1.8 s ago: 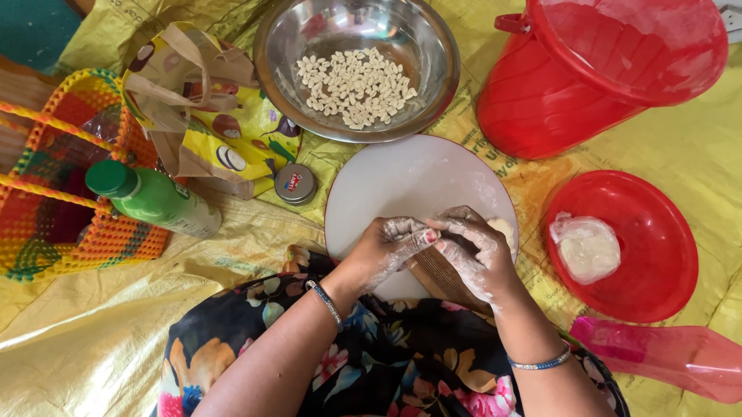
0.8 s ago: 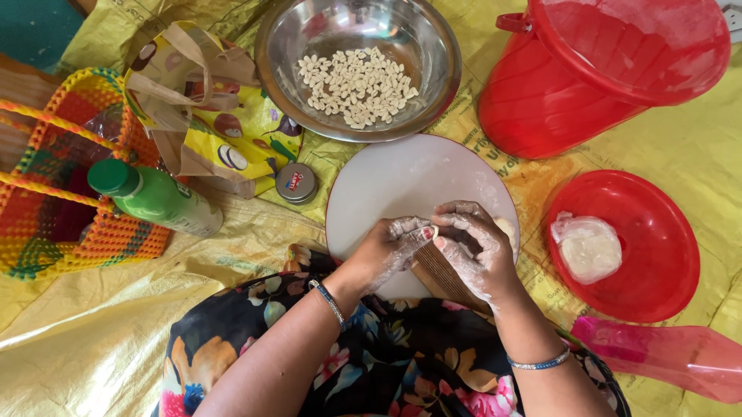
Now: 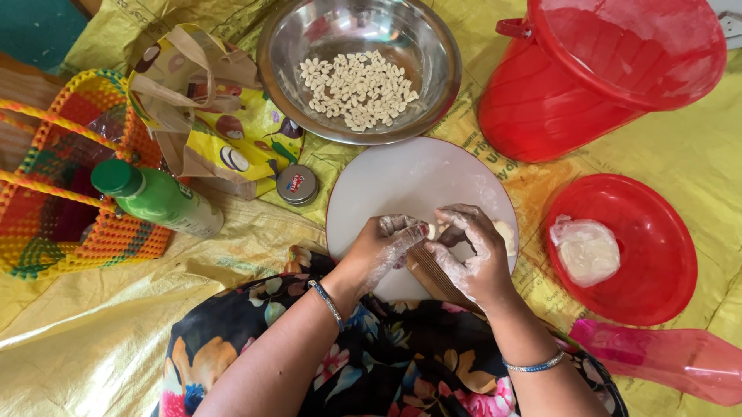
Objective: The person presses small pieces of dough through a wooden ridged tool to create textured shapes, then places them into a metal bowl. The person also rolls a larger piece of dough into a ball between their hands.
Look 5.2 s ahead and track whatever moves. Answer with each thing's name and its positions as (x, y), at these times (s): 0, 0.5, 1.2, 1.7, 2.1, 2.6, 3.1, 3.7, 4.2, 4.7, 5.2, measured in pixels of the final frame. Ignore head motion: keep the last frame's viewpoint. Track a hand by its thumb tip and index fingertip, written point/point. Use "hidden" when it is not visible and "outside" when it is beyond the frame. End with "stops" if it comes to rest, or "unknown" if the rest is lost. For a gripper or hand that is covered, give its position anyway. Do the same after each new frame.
small piece of dough: (431, 232) (435, 232) (432, 232) (407, 231) (414, 233) (429, 245) (426, 246) (429, 246) (453, 224) (438, 227) (429, 240)
left hand: (425, 230)/(427, 235) (434, 236)/(432, 244) (435, 236)/(433, 241) (408, 240)/(416, 217) (422, 245)/(420, 228) (424, 243)/(422, 218) (426, 240)/(427, 248) (427, 255)/(429, 248) (424, 242)/(432, 245) (414, 231)/(423, 219) (427, 239)/(432, 218)
right hand: (429, 246)/(437, 216) (434, 239)/(435, 224) (436, 250)/(434, 224) (474, 226)/(473, 220) (460, 234)/(462, 224) (436, 256)/(429, 236) (429, 264)/(424, 234) (442, 262)/(445, 241) (461, 223)/(450, 222) (443, 234)/(435, 226) (433, 250)/(432, 232)

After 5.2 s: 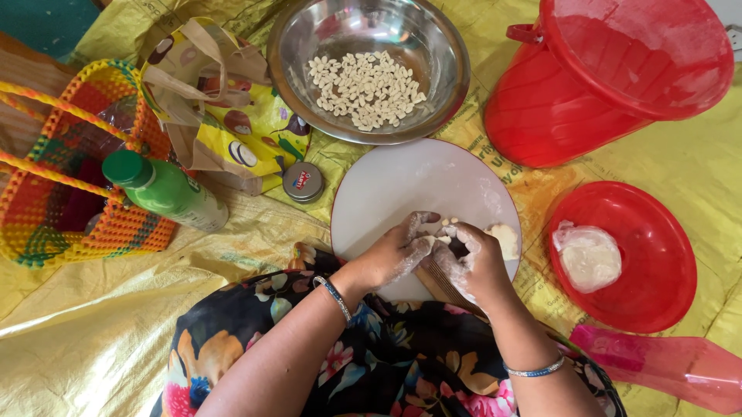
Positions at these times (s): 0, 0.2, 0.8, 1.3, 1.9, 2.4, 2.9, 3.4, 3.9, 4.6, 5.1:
small piece of dough: (434, 240) (431, 250) (412, 233) (411, 236) (407, 234) (436, 231) (444, 237) (441, 244) (441, 246) (440, 240) (445, 238)
left hand: (433, 239)/(438, 219) (433, 250)/(439, 221) (431, 244)/(431, 228) (425, 246)/(424, 230) (434, 243)/(429, 233) (426, 243)/(429, 225) (439, 246)/(442, 239) (437, 252)/(433, 249) (437, 235)/(433, 248) (437, 232)/(432, 249) (435, 233)/(434, 238)
right hand: (438, 250)/(437, 232) (445, 235)/(444, 229) (447, 238)/(446, 230) (450, 236)/(441, 234) (447, 237)/(445, 227) (451, 234)/(446, 228) (453, 241)/(456, 229) (448, 252)/(445, 229) (437, 252)/(451, 225) (439, 246)/(455, 217) (444, 245)/(459, 212)

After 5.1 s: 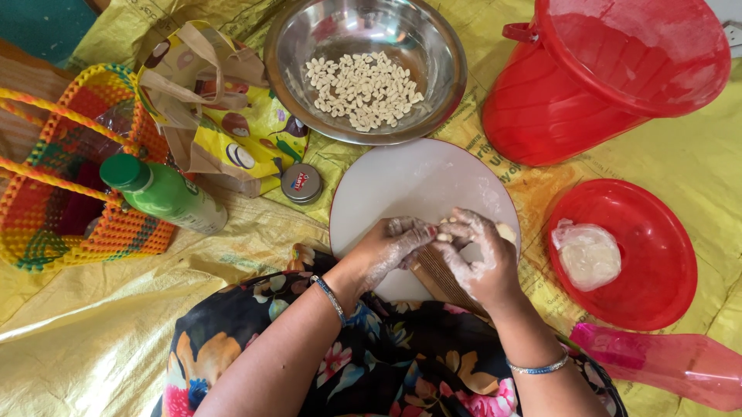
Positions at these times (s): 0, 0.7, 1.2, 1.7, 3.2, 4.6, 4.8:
small piece of dough: (443, 237) (405, 221) (419, 233) (433, 242) (430, 246) (389, 242) (397, 249)
left hand: (433, 233)/(433, 237) (410, 232)/(412, 212) (419, 230)/(418, 215) (429, 235)/(428, 216) (426, 237)/(430, 248) (405, 226)/(404, 218) (417, 241)/(413, 225)
right hand: (442, 244)/(456, 211) (461, 241)/(452, 224) (436, 247)/(433, 218) (442, 245)/(442, 231) (445, 244)/(434, 240) (417, 265)/(393, 240) (421, 262)/(394, 229)

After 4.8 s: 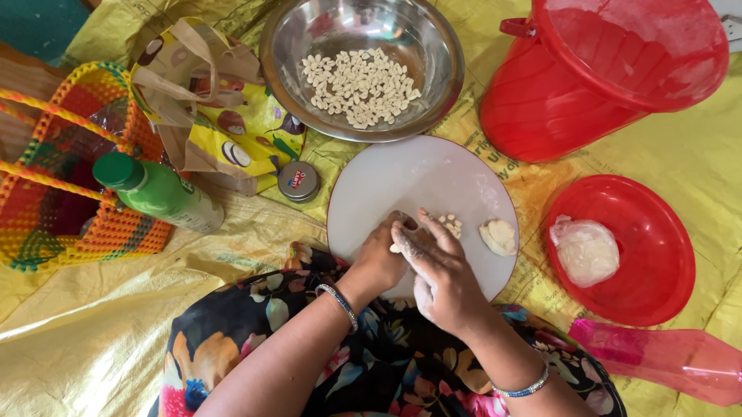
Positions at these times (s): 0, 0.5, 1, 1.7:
left hand: (416, 239)/(412, 223) (415, 249)/(411, 225) (410, 244)/(406, 226) (411, 273)/(410, 258)

